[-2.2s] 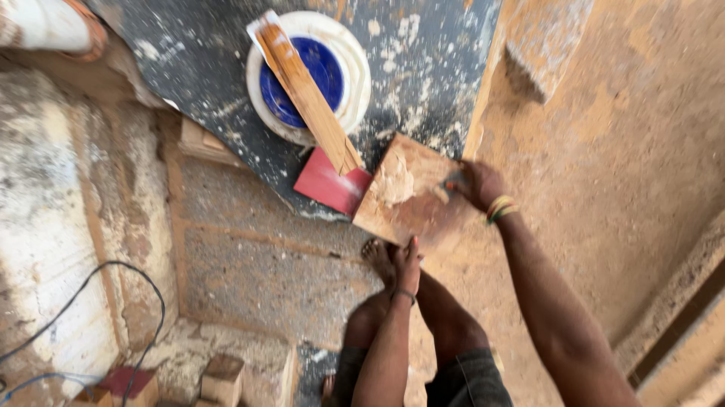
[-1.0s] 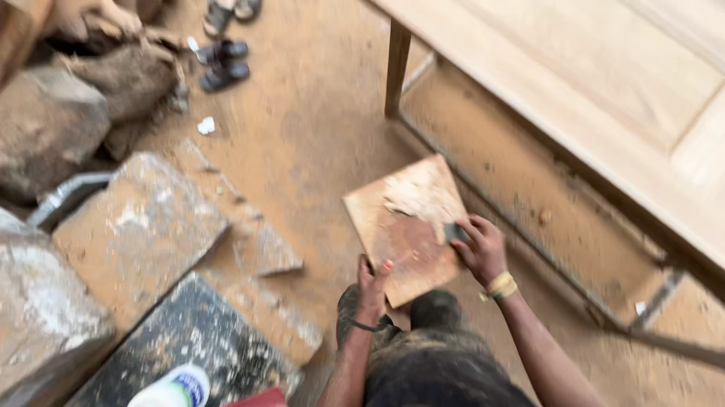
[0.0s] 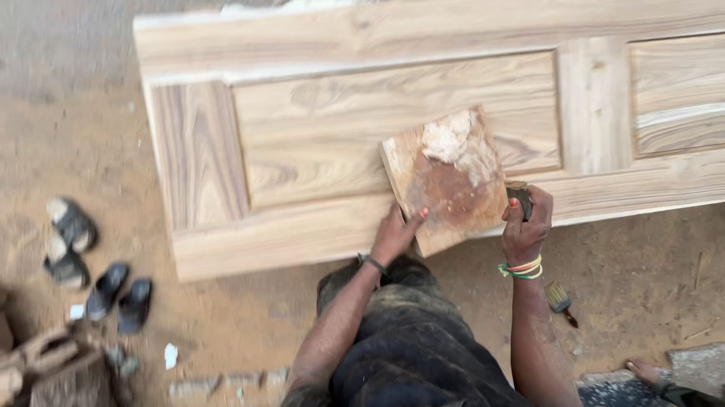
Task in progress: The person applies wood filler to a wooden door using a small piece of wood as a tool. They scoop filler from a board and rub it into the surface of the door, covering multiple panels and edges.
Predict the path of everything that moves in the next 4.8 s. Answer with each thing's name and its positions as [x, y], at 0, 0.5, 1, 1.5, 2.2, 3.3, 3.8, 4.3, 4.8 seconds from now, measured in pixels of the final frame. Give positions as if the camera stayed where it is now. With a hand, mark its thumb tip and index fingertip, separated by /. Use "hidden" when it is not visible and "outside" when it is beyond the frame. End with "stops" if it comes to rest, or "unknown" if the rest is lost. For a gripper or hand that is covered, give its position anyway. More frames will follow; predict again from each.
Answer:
square wooden board with filler: [444, 179] [483, 188] [479, 181] stops
small flat scraper: [518, 202] [525, 194] [495, 187] [488, 185] [482, 194] [215, 124] [219, 140] [252, 107] [220, 136]
left hand: [422, 211]/[405, 205] [472, 200]/[455, 207] [429, 243]/[426, 222] [428, 235]/[424, 219] [430, 241]/[430, 225] [143, 197]/[120, 183] [147, 197]/[124, 182] [153, 194]/[130, 181] [154, 196]/[131, 183]
right hand: [513, 198]/[523, 188] [525, 198]/[528, 183] [491, 191]/[491, 170] [496, 193]/[492, 183] [489, 204]/[486, 198] [220, 131]/[215, 120] [222, 155]/[216, 144] [251, 103]/[255, 102] [225, 133]/[222, 133]

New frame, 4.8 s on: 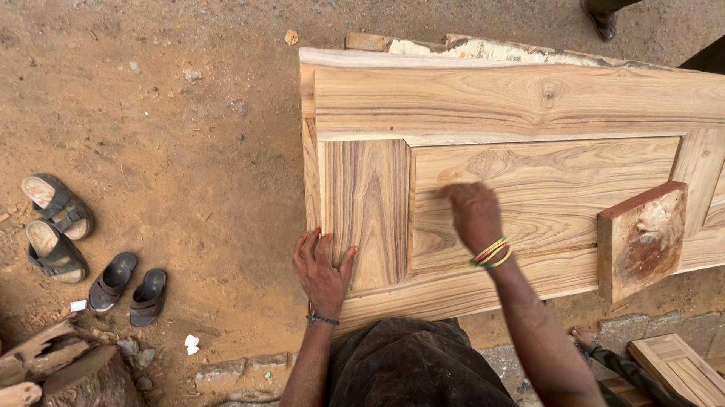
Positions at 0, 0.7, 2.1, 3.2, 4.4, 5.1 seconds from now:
small flat scraper: [444, 192] [466, 181] [440, 170] [454, 209] [492, 162] [490, 165]
left hand: [354, 249]/[326, 234] [356, 249]/[328, 235] [358, 240]/[330, 231] [351, 243]/[327, 237] [339, 241]/[316, 230] [336, 244]/[314, 232]
right hand: [455, 192]/[447, 188] [474, 184]/[464, 183] [457, 174]/[438, 174] [462, 208]/[453, 205] [494, 174]/[488, 155] [501, 174]/[491, 157]

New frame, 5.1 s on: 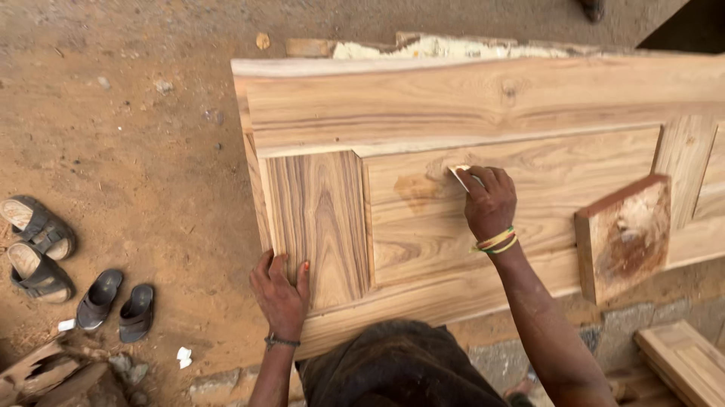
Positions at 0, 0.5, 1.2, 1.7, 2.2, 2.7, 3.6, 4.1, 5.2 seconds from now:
small flat scraper: [460, 175] [457, 173] [488, 183] [441, 161] [497, 150] [434, 178] [460, 179] [471, 184] [484, 173]
left hand: [305, 261]/[281, 251] [311, 259]/[288, 247] [314, 251]/[290, 238] [315, 260]/[290, 246] [315, 259]/[290, 244] [318, 262]/[293, 247] [326, 267]/[300, 255] [322, 261]/[296, 251] [330, 264]/[305, 261]
right hand: [473, 184]/[461, 167] [470, 184]/[458, 166] [494, 190]/[491, 177] [442, 171]/[444, 161] [502, 153]/[500, 144] [438, 187]/[438, 175] [470, 190]/[458, 173] [482, 199]/[471, 181] [502, 173]/[477, 178]

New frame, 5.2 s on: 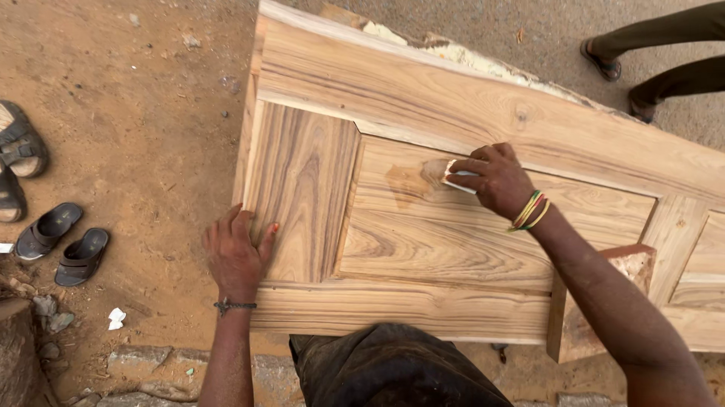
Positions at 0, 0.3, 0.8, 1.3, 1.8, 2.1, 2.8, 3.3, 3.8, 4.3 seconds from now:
small flat scraper: [457, 176] [509, 189] [451, 226] [392, 197] [386, 216] [401, 174] [352, 215] [362, 191] [374, 177] [377, 192]
left hand: [274, 226]/[250, 215] [281, 224]/[255, 212] [267, 220]/[242, 205] [255, 222]/[230, 202] [253, 216]/[229, 194] [252, 215]/[231, 194] [252, 215]/[229, 194] [252, 215]/[227, 196] [255, 217]/[229, 204] [256, 217]/[230, 202]
right hand: [473, 182]/[448, 180] [524, 187]/[500, 188] [460, 227]/[446, 217] [396, 211]/[394, 195] [390, 224]/[388, 213] [403, 181]/[405, 170] [356, 225]/[348, 205] [377, 203]/[357, 190] [390, 181]/[379, 178] [390, 196]/[374, 192]

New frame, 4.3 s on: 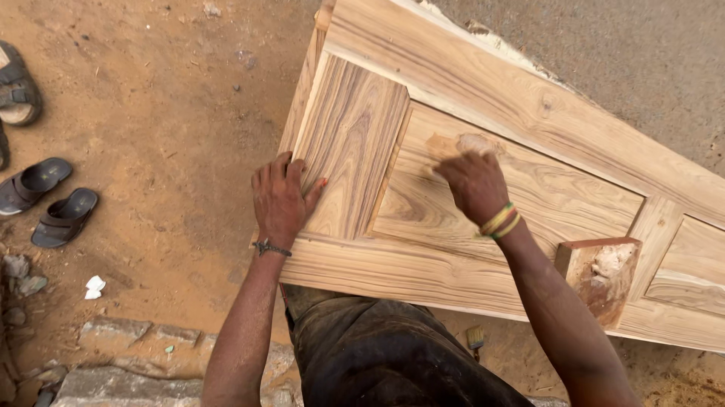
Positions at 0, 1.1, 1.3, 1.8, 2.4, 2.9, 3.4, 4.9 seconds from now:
small flat scraper: [441, 170] [414, 212] [449, 197] [394, 184] [404, 174] [426, 200] [400, 198] [378, 197]
left hand: [323, 182]/[301, 165] [313, 170]/[289, 146] [310, 168]/[288, 142] [303, 169]/[283, 138] [295, 165]/[275, 139] [298, 148]/[273, 134] [296, 145]/[273, 138] [286, 163]/[265, 135]
right hand: [453, 175]/[437, 169] [421, 225]/[418, 206] [450, 204]/[452, 193] [400, 193]/[404, 178] [413, 181]/[403, 163] [438, 196]/[420, 191] [407, 192]/[394, 190] [377, 204]/[380, 197]

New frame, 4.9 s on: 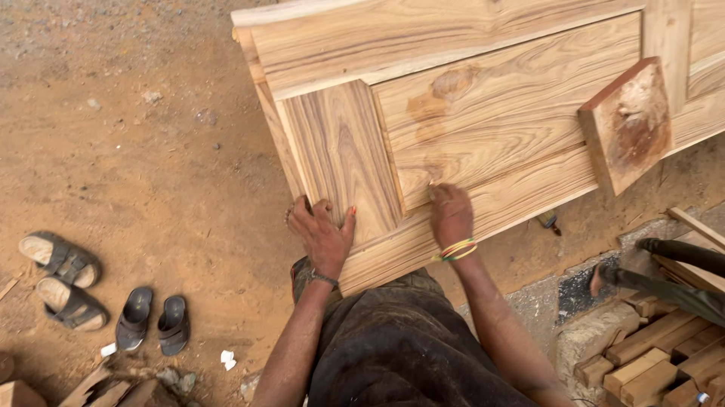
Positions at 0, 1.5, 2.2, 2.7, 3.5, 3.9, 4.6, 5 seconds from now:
small flat scraper: [433, 188] [463, 186] [492, 178] [630, 148] [630, 107] [610, 107] [475, 117] [392, 87]
left hand: [350, 211]/[324, 203] [346, 198]/[325, 204] [348, 201]/[328, 207] [347, 191]/[325, 205] [351, 200]/[338, 209] [360, 197]/[345, 206] [353, 206]/[316, 204] [359, 202]/[330, 197]
right hand: [437, 193]/[435, 187] [479, 186]/[462, 188] [500, 167]/[486, 173] [630, 147]/[627, 138] [631, 115]/[629, 105] [624, 118]/[612, 110] [486, 121]/[480, 111] [394, 96]/[385, 79]

